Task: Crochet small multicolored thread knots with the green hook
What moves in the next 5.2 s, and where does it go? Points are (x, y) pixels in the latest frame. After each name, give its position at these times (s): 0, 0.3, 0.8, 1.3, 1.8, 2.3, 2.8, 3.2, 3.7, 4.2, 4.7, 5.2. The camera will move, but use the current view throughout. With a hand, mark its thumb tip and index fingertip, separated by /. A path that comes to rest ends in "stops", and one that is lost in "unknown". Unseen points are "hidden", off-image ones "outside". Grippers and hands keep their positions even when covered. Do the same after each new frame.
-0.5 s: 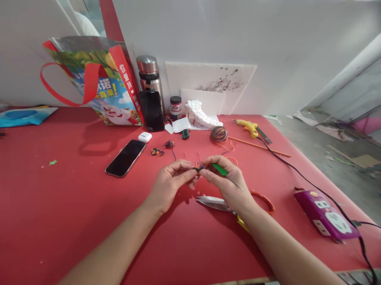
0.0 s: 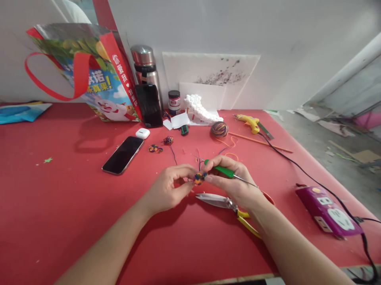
green-handled crochet hook: (225, 171) (223, 169) (230, 169) (235, 173) (233, 174) (239, 182) (239, 182) (239, 181) (225, 180) (225, 181) (219, 188) (214, 191)
small multicolored crochet piece: (199, 178) (196, 172) (196, 171) (191, 166) (192, 167) (193, 167) (194, 168) (195, 169) (196, 172) (196, 173) (195, 170) (195, 169)
left hand: (196, 183)/(202, 186) (193, 168)/(199, 167) (199, 172)/(197, 162) (195, 167)/(192, 157) (195, 168)/(195, 160) (197, 168)/(193, 158) (199, 169)/(194, 159) (200, 169)/(194, 159) (200, 173)/(198, 159) (200, 171)/(196, 155) (200, 168)/(193, 152) (199, 168)/(190, 151)
right hand: (203, 178)/(206, 172) (201, 172)/(205, 167) (210, 159)/(206, 159) (233, 159)/(213, 171) (228, 160)/(213, 171) (213, 171)/(204, 175) (215, 170)/(204, 173) (212, 169)/(202, 174) (203, 175)/(197, 170) (203, 176)/(197, 172) (202, 178)/(193, 169) (200, 183)/(189, 172)

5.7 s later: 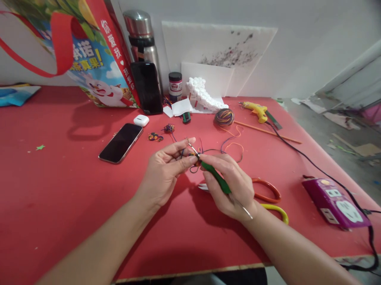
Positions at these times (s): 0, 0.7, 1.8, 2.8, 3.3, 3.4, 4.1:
green-handled crochet hook: (218, 178) (238, 168) (232, 164) (231, 162) (230, 161) stops
left hand: (203, 157)/(195, 140) (198, 158)/(196, 141) (207, 164)/(203, 146) (206, 164)/(201, 148) (206, 161)/(201, 147) (205, 161)/(200, 146) (204, 158)/(196, 142)
right hand: (205, 176)/(196, 160) (219, 162)/(215, 161) (219, 160)/(214, 160) (219, 156)/(214, 157) (217, 155)/(213, 156) stops

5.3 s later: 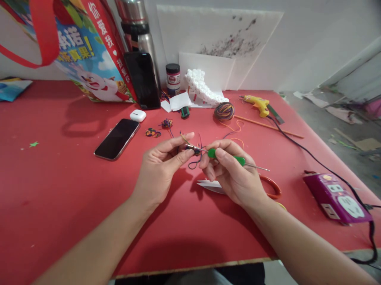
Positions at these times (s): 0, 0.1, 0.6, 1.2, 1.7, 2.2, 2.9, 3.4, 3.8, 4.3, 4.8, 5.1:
green-handled crochet hook: (229, 158) (229, 158) (223, 172) (229, 168) (231, 167) (228, 176) (234, 171) (237, 172) (238, 171) (230, 174) (227, 176) (226, 179)
left hand: (197, 151)/(191, 135) (197, 152)/(192, 135) (202, 152)/(191, 133) (197, 151)/(190, 132) (195, 153)/(191, 135) (201, 154)/(192, 135) (198, 153)/(189, 132) (199, 154)/(190, 133) (198, 154)/(190, 131) (197, 153)/(189, 129) (198, 153)/(190, 131) (201, 154)/(193, 126)
right hand: (216, 150)/(212, 152) (216, 150)/(212, 151) (206, 164)/(205, 152) (212, 164)/(207, 156) (213, 163)/(208, 159) (211, 166)/(203, 159) (218, 159)/(211, 160) (219, 160)/(214, 163) (219, 159)/(214, 162) (213, 164)/(207, 163) (208, 170)/(202, 162) (206, 169)/(199, 160)

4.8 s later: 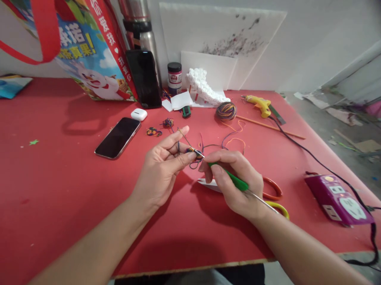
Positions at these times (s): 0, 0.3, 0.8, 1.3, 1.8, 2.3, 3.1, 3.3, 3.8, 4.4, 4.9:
small multicolored crochet piece: (195, 154) (196, 155) (197, 157) (199, 157) (201, 159) (200, 161) (197, 162) (195, 162) (195, 165) (191, 154) (203, 164)
left hand: (201, 153)/(192, 130) (204, 154)/(195, 126) (199, 150)/(192, 128) (200, 152)/(189, 118) (202, 151)/(200, 133) (202, 152)/(201, 144) (197, 147)/(203, 160) (193, 147)/(198, 161) (195, 149)/(199, 157) (207, 157)/(202, 140) (209, 157)/(203, 152)
right hand: (210, 170)/(205, 161) (209, 169)/(202, 159) (207, 163)/(201, 160) (206, 162)/(201, 159) (208, 163)/(202, 161) (207, 165)/(203, 162) (206, 167)/(201, 165) (205, 168)/(200, 167) (206, 171)/(199, 168) (208, 167)/(203, 162) (210, 168)/(205, 162)

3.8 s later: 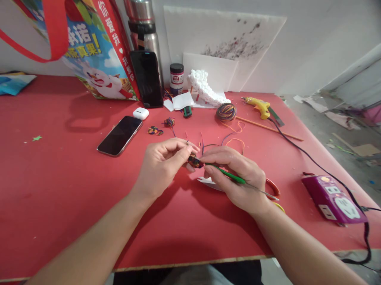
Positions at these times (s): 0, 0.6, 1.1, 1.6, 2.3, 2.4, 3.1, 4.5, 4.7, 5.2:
green-handled crochet hook: (229, 175) (230, 172) (231, 173) (224, 164) (233, 171) (234, 170) (231, 169) (226, 173) (226, 173) (231, 173)
small multicolored crochet piece: (196, 162) (192, 151) (204, 161) (196, 157) (204, 158) (204, 158) (199, 152) (196, 148) stops
left hand: (196, 146)/(200, 155) (208, 155)/(203, 138) (210, 154)/(204, 150) (200, 146)/(192, 144) (209, 153)/(202, 149) (209, 154)/(202, 150) (206, 152)/(198, 138) (200, 149)/(194, 132) (200, 149)/(192, 134) (196, 147)/(191, 133)
right hand: (206, 168)/(200, 164) (208, 164)/(204, 159) (210, 165)/(206, 159) (187, 168)/(191, 175) (215, 166)/(209, 158) (216, 167)/(209, 158) (215, 164)/(208, 156) (209, 167)/(203, 155) (210, 168)/(205, 155) (213, 167)/(207, 159)

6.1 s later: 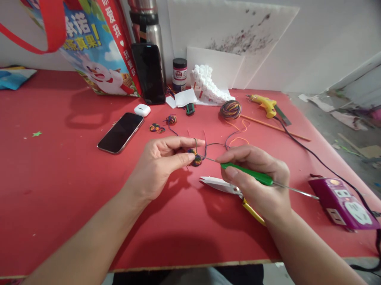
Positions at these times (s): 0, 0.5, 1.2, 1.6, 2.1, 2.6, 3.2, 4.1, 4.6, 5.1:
green-handled crochet hook: (249, 173) (252, 170) (252, 169) (252, 164) (242, 162) (245, 158) (245, 156) (254, 171) stops
small multicolored crochet piece: (195, 158) (195, 167) (195, 164) (197, 170) (204, 174) (207, 165) (207, 156) (200, 156) (197, 164) (199, 175)
left hand: (201, 154)/(203, 143) (199, 163)/(207, 153) (200, 159)/(205, 152) (200, 166)/(208, 158) (207, 170)/(214, 160) (208, 160)/(211, 148) (211, 156)/(209, 144) (206, 155)/(208, 139) (202, 166)/(216, 155) (200, 178)/(213, 184)
right hand: (223, 168)/(220, 165) (227, 167)/(221, 166) (225, 164)/(222, 165) (230, 162)/(229, 165) (233, 160)/(231, 163) (235, 154)/(236, 157) (234, 151)/(234, 156) (227, 162)/(225, 161) (226, 167)/(224, 168) (228, 172)/(225, 177)

